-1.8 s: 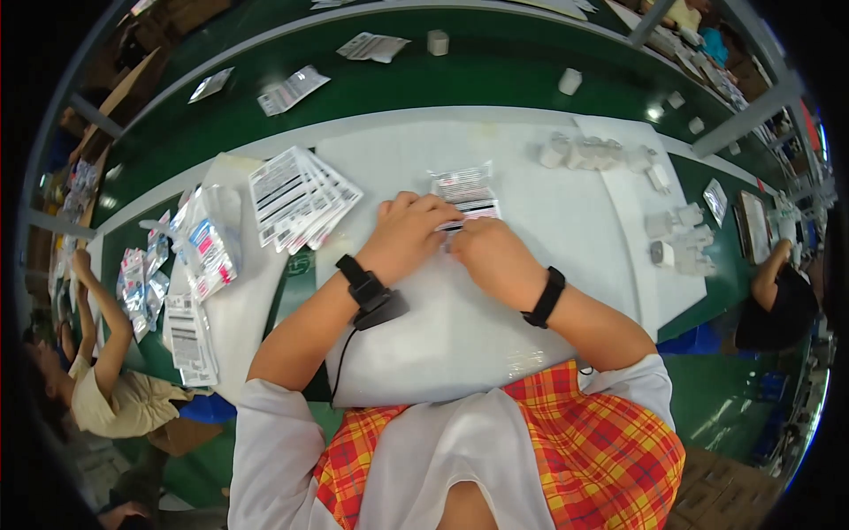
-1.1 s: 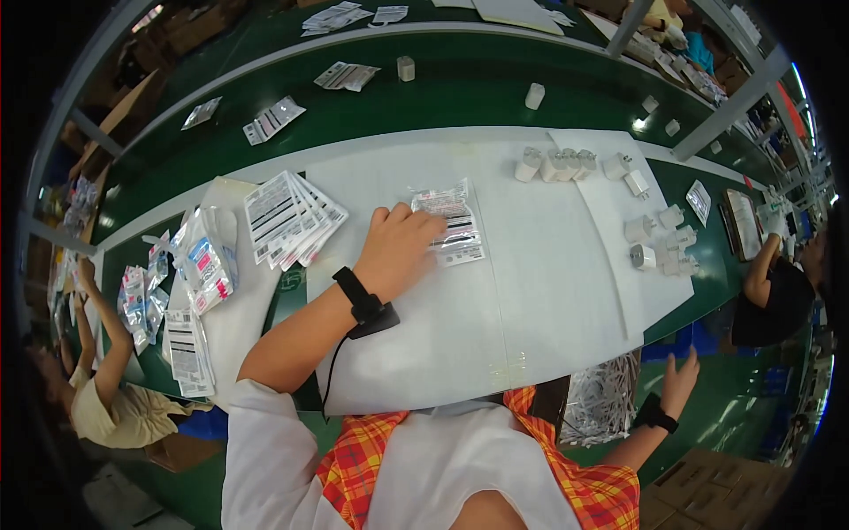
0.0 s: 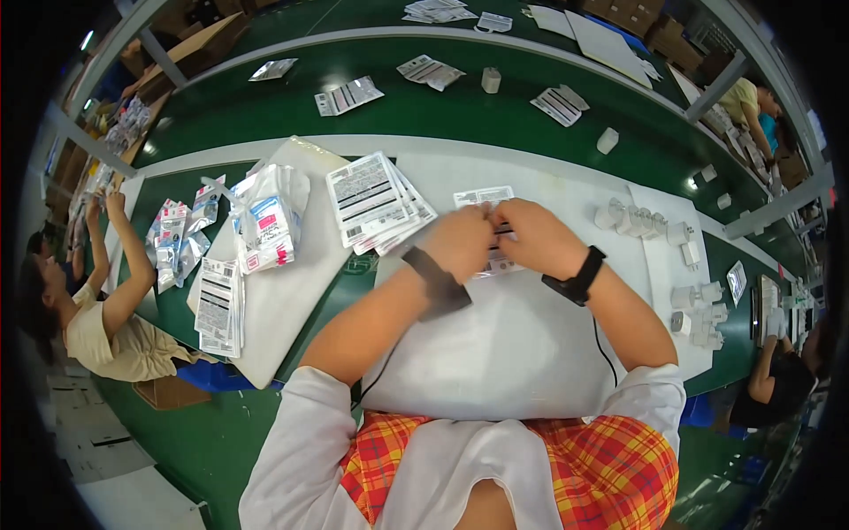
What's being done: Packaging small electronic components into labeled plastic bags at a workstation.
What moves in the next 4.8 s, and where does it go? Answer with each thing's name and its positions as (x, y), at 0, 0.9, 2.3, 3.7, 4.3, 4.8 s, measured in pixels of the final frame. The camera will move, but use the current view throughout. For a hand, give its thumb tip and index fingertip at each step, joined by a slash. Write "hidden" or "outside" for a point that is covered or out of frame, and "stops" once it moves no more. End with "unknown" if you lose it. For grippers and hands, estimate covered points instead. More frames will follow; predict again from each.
printed plastic bag: (488, 231) (495, 225) (493, 219) (533, 246) (538, 240) (545, 248)
white USB charger: (491, 81) (473, 76) (504, 242) hidden hidden hidden
left hand: (484, 236)/(491, 214) (486, 253)/(495, 227) (495, 249)/(504, 216) (498, 258)/(513, 253) (496, 267)/(525, 253) (503, 267)/(528, 252)
right hand: (506, 237)/(499, 226) (483, 85)/(481, 66) (505, 262)/(518, 221) (540, 279)/(529, 270) (521, 281)/(519, 273) (560, 301)/(560, 297)

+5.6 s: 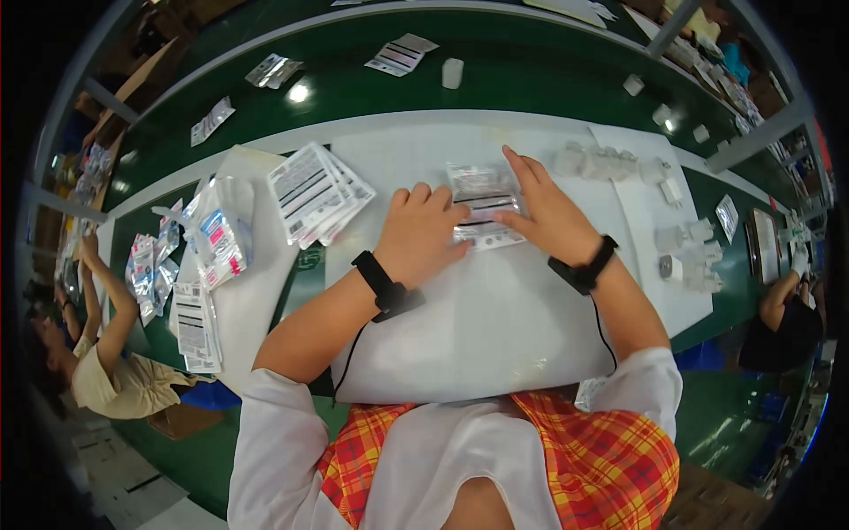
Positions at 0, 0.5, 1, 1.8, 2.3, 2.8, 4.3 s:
printed plastic bag: (484, 205) (467, 134) (509, 76) stops
printed plastic bag: (305, 189) (309, 194) (444, 211) (451, 206) (450, 209) (438, 195) (451, 176)
white USB charger: (452, 73) (452, 73) (452, 73) (452, 73) (391, 66) (441, 234) (435, 210)
left hand: (455, 247)/(464, 216) (299, 200)/(299, 178) (428, 194)/(436, 179) (446, 233)/(451, 194) (453, 219)/(462, 191) (459, 218)/(465, 185) (442, 151)/(454, 156)
right hand: (510, 211)/(505, 159) (512, 137)/(507, 114) (458, 215)/(444, 195) (455, 141)/(435, 123) (431, 69)/(428, 51) (478, 249)/(478, 201) (482, 169)/(474, 171)

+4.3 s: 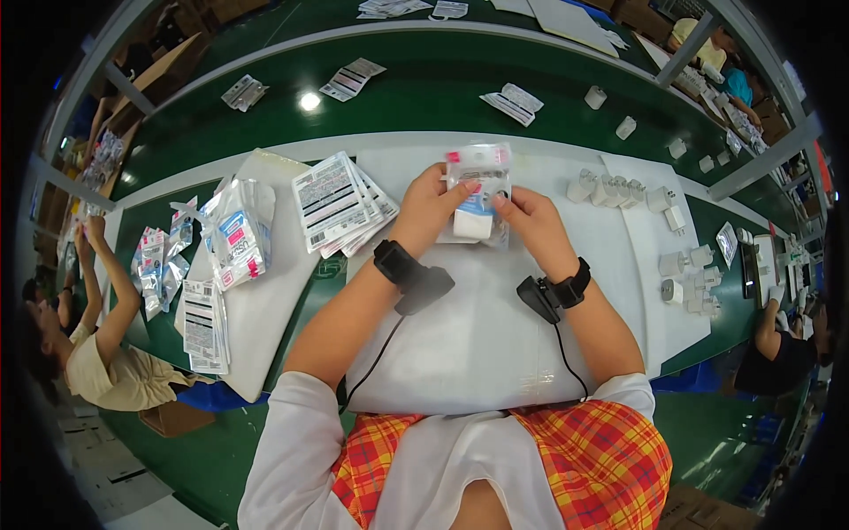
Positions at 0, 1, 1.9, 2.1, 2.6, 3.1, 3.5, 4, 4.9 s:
printed plastic bag: (478, 193) (489, 212) (514, 226) (504, 219) (491, 210) (354, 80) stops
printed plastic bag: (328, 199) (328, 199) (328, 199) (328, 199) (341, 199) (418, 190) (480, 218) (492, 231) (487, 227)
white USB charger: (596, 97) (596, 97) (596, 97) (596, 97) (596, 97) (596, 97) (596, 97) (596, 97) (466, 124)
left hand: (466, 170)/(475, 175) (471, 246)/(489, 229) (478, 244)/(486, 222) (468, 245)/(476, 217) (355, 199)/(351, 159) (413, 193)/(413, 164) (454, 218)/(462, 194) (474, 257)/(479, 206) (483, 244)/(494, 214)
right hand: (502, 189)/(493, 190) (494, 258)/(487, 253) (675, 410)/(689, 405) (647, 293)/(656, 257) (507, 219)/(493, 172) (478, 132)/(475, 112) (480, 246)/(472, 229) (553, 337)/(522, 311) (479, 131)/(478, 100)

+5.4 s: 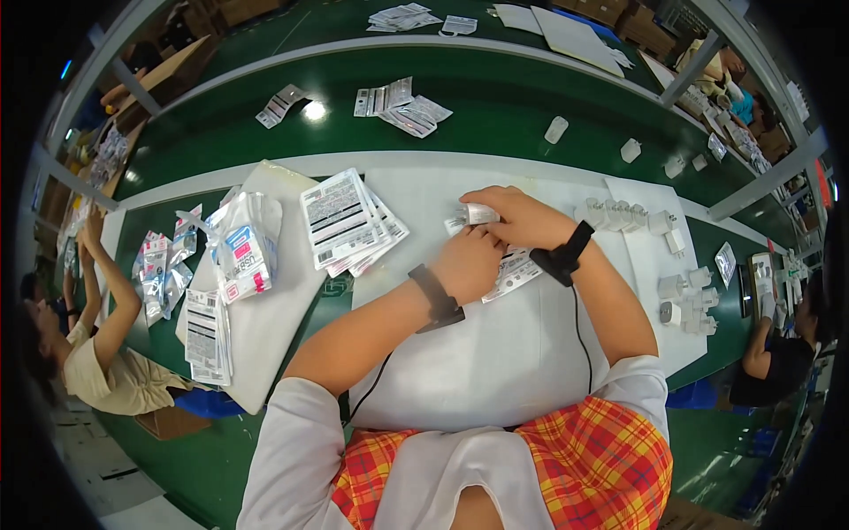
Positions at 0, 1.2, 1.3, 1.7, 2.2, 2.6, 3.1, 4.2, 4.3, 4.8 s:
printed plastic bag: (501, 261) (491, 251) (503, 246) (509, 223) (539, 192) (520, 208) (496, 240) (505, 247) (498, 239) (522, 107)
printed plastic bag: (340, 217) (340, 217) (340, 217) (340, 217) (340, 217) (340, 217) (340, 217) (340, 217) (340, 217) (406, 212)
white USB charger: (480, 213) hidden hidden (492, 246) hidden hidden hidden hidden hidden hidden
left hand: (483, 267)/(499, 244) (478, 238)/(490, 195) (487, 228)/(491, 186) (495, 223)/(493, 219) (471, 186)/(472, 175) (481, 216)/(491, 210) (472, 272)/(495, 255) (465, 285)/(475, 253) (447, 281)/(457, 244) (395, 218)/(391, 191)
right hand: (487, 227)/(468, 198) (504, 248)/(501, 239) (514, 223)/(509, 221) (526, 218)/(516, 229) (548, 195)/(534, 196) (539, 218)/(531, 209) (500, 286)/(496, 284) (527, 247)/(534, 200) (520, 246)/(517, 203) (550, 116)/(550, 101)

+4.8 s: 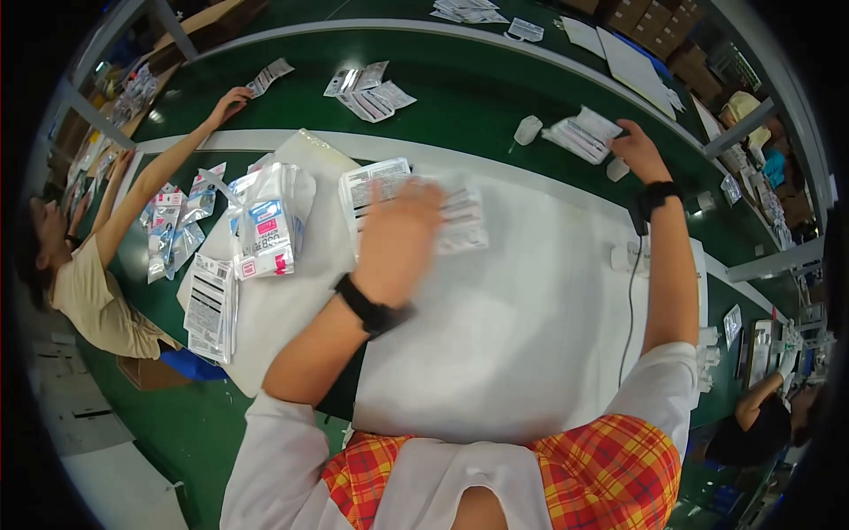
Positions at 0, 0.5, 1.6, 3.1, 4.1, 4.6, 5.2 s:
printed plastic bag: (448, 219) (500, 249) (497, 249) (549, 216) (539, 268) (541, 272) (535, 279)
left hand: (434, 222)/(435, 193) (487, 239)/(505, 226) (487, 269)/(498, 245) (540, 230)/(540, 214) (507, 290)/(532, 284) (506, 288)/(533, 277) (516, 300)/(527, 283)
right hand: (603, 147)/(604, 131) (504, 275)/(501, 255) (510, 117)/(526, 106) (573, 220)/(567, 217) (535, 320)/(530, 311) (546, 342)/(541, 339) (667, 438)/(683, 433)

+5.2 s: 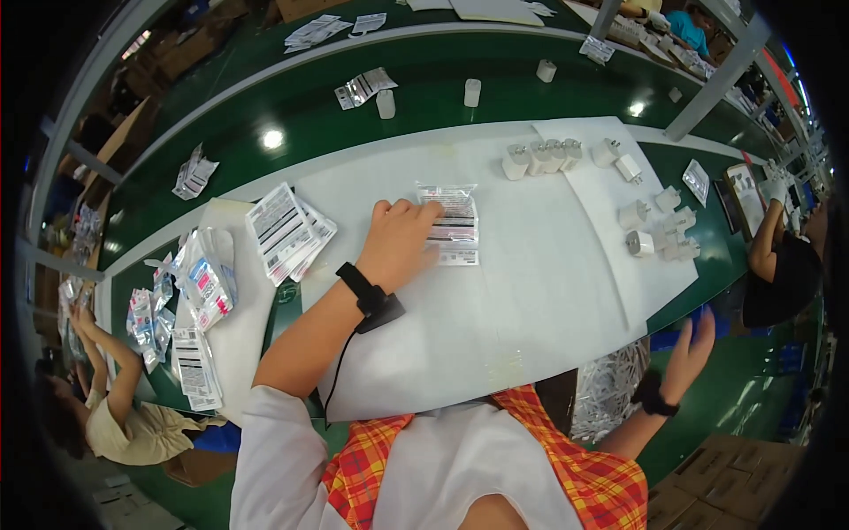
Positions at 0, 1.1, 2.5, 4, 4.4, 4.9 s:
printed plastic bag: (450, 225) (370, 76) stops
printed plastic bag: (279, 228) (401, 213) (418, 204) (410, 200) (425, 135) (418, 204)
white USB charger: (386, 103) (386, 103) (376, 127) (383, 232) hidden hidden
left hand: (432, 251)/(435, 231) (389, 210)/(403, 190) (406, 218)/(412, 187) (396, 184)/(387, 180) (396, 149)/(405, 154) (417, 235)/(430, 221)
right hand: (680, 326)/(696, 312) (415, 179)/(412, 168) (399, 151)/(401, 117) (425, 186)/(426, 197) (459, 142)/(452, 150) (437, 242)/(426, 242)

